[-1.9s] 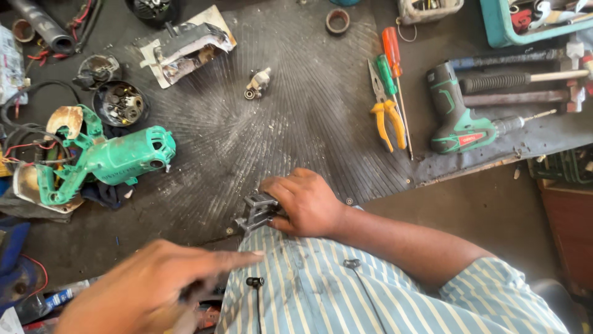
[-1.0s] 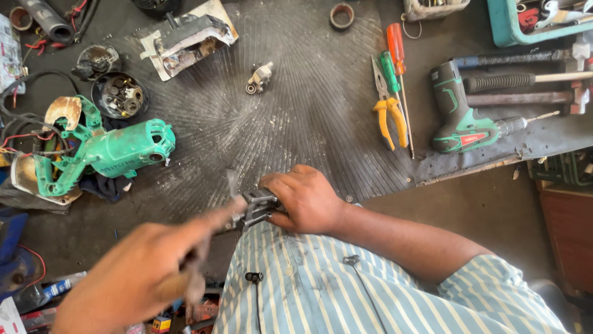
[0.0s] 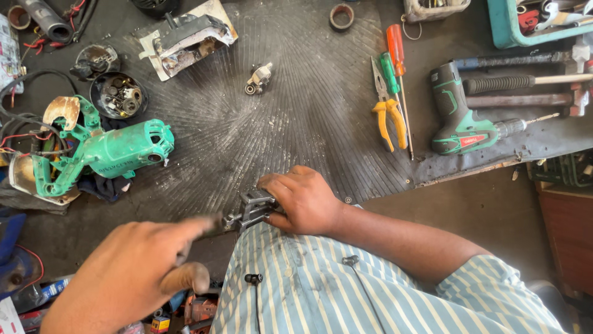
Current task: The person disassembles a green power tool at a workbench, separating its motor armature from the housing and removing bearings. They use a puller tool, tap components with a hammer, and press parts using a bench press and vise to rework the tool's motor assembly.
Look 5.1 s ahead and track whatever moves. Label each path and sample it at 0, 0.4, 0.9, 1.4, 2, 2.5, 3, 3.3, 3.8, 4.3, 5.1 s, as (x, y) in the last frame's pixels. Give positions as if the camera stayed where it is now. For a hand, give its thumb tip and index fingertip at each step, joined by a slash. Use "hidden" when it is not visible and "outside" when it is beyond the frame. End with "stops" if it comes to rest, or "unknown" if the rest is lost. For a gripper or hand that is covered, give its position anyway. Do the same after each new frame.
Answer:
left hand: (217, 279)/(219, 219) (212, 291)/(229, 229) (215, 275)/(217, 216) (198, 287)/(215, 208) (199, 291)/(222, 220) (210, 294)/(230, 202) (200, 273)/(214, 203) (205, 276)/(218, 206) (186, 277)/(223, 227) (256, 239)/(257, 184) (250, 228)/(251, 202)

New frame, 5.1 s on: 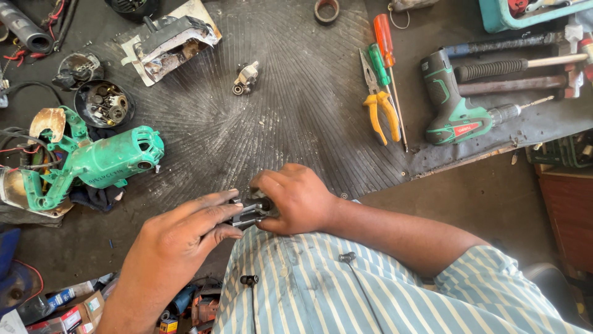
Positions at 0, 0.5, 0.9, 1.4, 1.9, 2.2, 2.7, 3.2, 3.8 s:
metal bearing puller: (246, 213) (252, 210) (256, 206) (256, 206) (255, 200) (252, 207) (245, 216) (245, 212) (233, 217)
left hand: (239, 235)/(238, 208) (247, 233)/(247, 204) (246, 225)/(249, 199) (257, 222)/(255, 193) (249, 218)/(246, 181) (238, 221)/(233, 195) (236, 245)/(206, 206) (215, 243)/(202, 212) (224, 231)/(217, 207)
right hand: (260, 222)/(254, 187) (257, 226)/(251, 176) (258, 225)/(252, 175) (262, 218)/(260, 188) (266, 212)/(259, 184) (265, 218)/(256, 190) (266, 221)/(257, 195) (263, 220)/(257, 192) (247, 227)/(243, 202)

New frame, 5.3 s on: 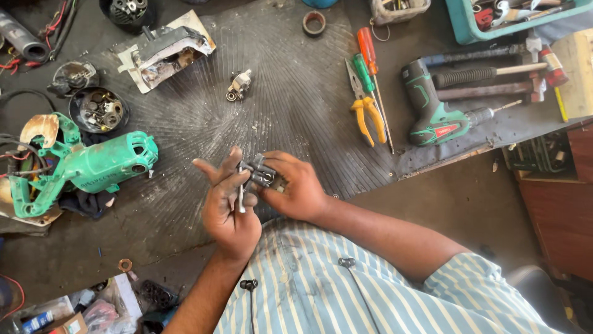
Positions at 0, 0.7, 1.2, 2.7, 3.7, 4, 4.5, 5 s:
metal bearing puller: (258, 174) (269, 197) (265, 182) (280, 158) (285, 154) (275, 164) (261, 178) (213, 162)
motor armature with fan: (278, 185) (287, 186) (293, 188) (302, 169) (303, 164) (299, 171) (291, 182) (283, 173)
left hand: (256, 185)/(254, 171) (261, 188)/(270, 193) (285, 196)/(287, 193) (262, 180)/(259, 184) (289, 185)/(251, 134) (282, 245)/(299, 154) (254, 186)/(247, 163) (196, 167)/(191, 164)
right hand: (261, 190)/(260, 166) (284, 200)/(270, 175) (278, 203)/(274, 188) (274, 181)/(273, 165) (276, 170)/(279, 149) (270, 208)/(261, 184) (271, 190)/(270, 165) (261, 183)/(262, 164)

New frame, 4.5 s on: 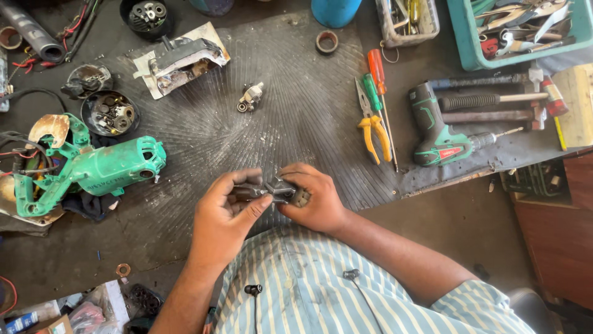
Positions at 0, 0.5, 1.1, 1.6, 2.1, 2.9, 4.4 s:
metal bearing puller: (269, 190) (222, 172) (222, 177) (236, 173) (207, 162) stops
motor armature with fan: (299, 197) (293, 188) (292, 172) (303, 164) (303, 164) (303, 164) (174, 115)
small ball bearing: hidden (247, 169) (263, 156) (263, 156) (261, 135) (247, 114) (247, 114)
left hand: (267, 200)/(261, 177) (208, 178)/(204, 174) (203, 173)/(199, 168) (235, 169)/(232, 155) (263, 142)/(251, 132) (249, 186)/(250, 178) (186, 237)/(186, 230)
right hand: (281, 204)/(282, 180) (272, 197)/(274, 178) (277, 194)/(287, 145) (319, 152)/(329, 130) (328, 156)/(330, 147) (320, 156)/(319, 152) (148, 128)/(124, 110)

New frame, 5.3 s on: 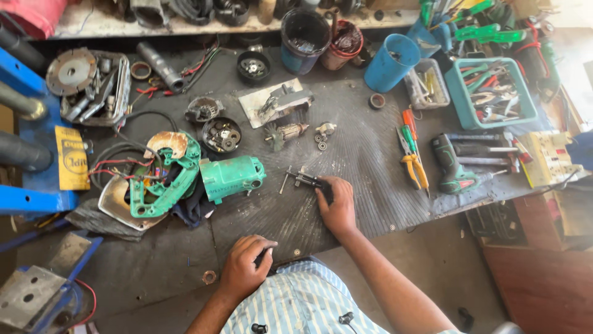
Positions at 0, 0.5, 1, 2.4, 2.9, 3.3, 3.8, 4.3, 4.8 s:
metal bearing puller: (304, 180) (309, 182) (312, 183) (338, 164) (292, 182) (275, 189) stops
silver gear spindle assembly: (326, 129) (326, 129) (326, 129) (326, 129) (326, 129) (326, 129) (331, 128) (328, 151) (312, 205)
green motor housing: (233, 176) (233, 176) (235, 176) (360, 190) (357, 195) (355, 195) (357, 188) (367, 159) (348, 161)
left hand: (269, 251)/(271, 246) (262, 244)/(266, 237) (231, 210)/(223, 168) (350, 189)/(353, 165) (320, 185)/(315, 167) (348, 194)/(349, 167) (365, 140)/(367, 113) (371, 146)/(369, 125) (340, 202)/(334, 185)
right hand: (316, 188)/(321, 175) (322, 192)/(339, 168) (323, 194)/(339, 169) (380, 199)/(395, 159) (381, 204)/(380, 166) (383, 202)/(377, 163) (381, 194)/(378, 155) (385, 166)/(413, 140) (372, 194)/(376, 169)

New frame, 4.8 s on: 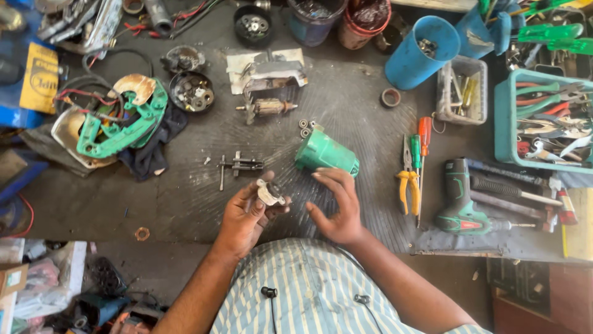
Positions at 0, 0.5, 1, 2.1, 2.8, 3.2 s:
silver gear spindle assembly: (271, 194) (250, 209) (126, 255) (194, 197) (78, 202) (36, 233)
grey steel pipe: (158, 14) (158, 14) (158, 14) (158, 14) (155, 6) outside
left hand: (262, 201)/(268, 179) (201, 234)/(204, 225) outside outside outside outside
right hand: (307, 203)/(318, 174) (222, 241)/(225, 215) (23, 315)/(28, 279) (125, 219)/(134, 192) outside outside

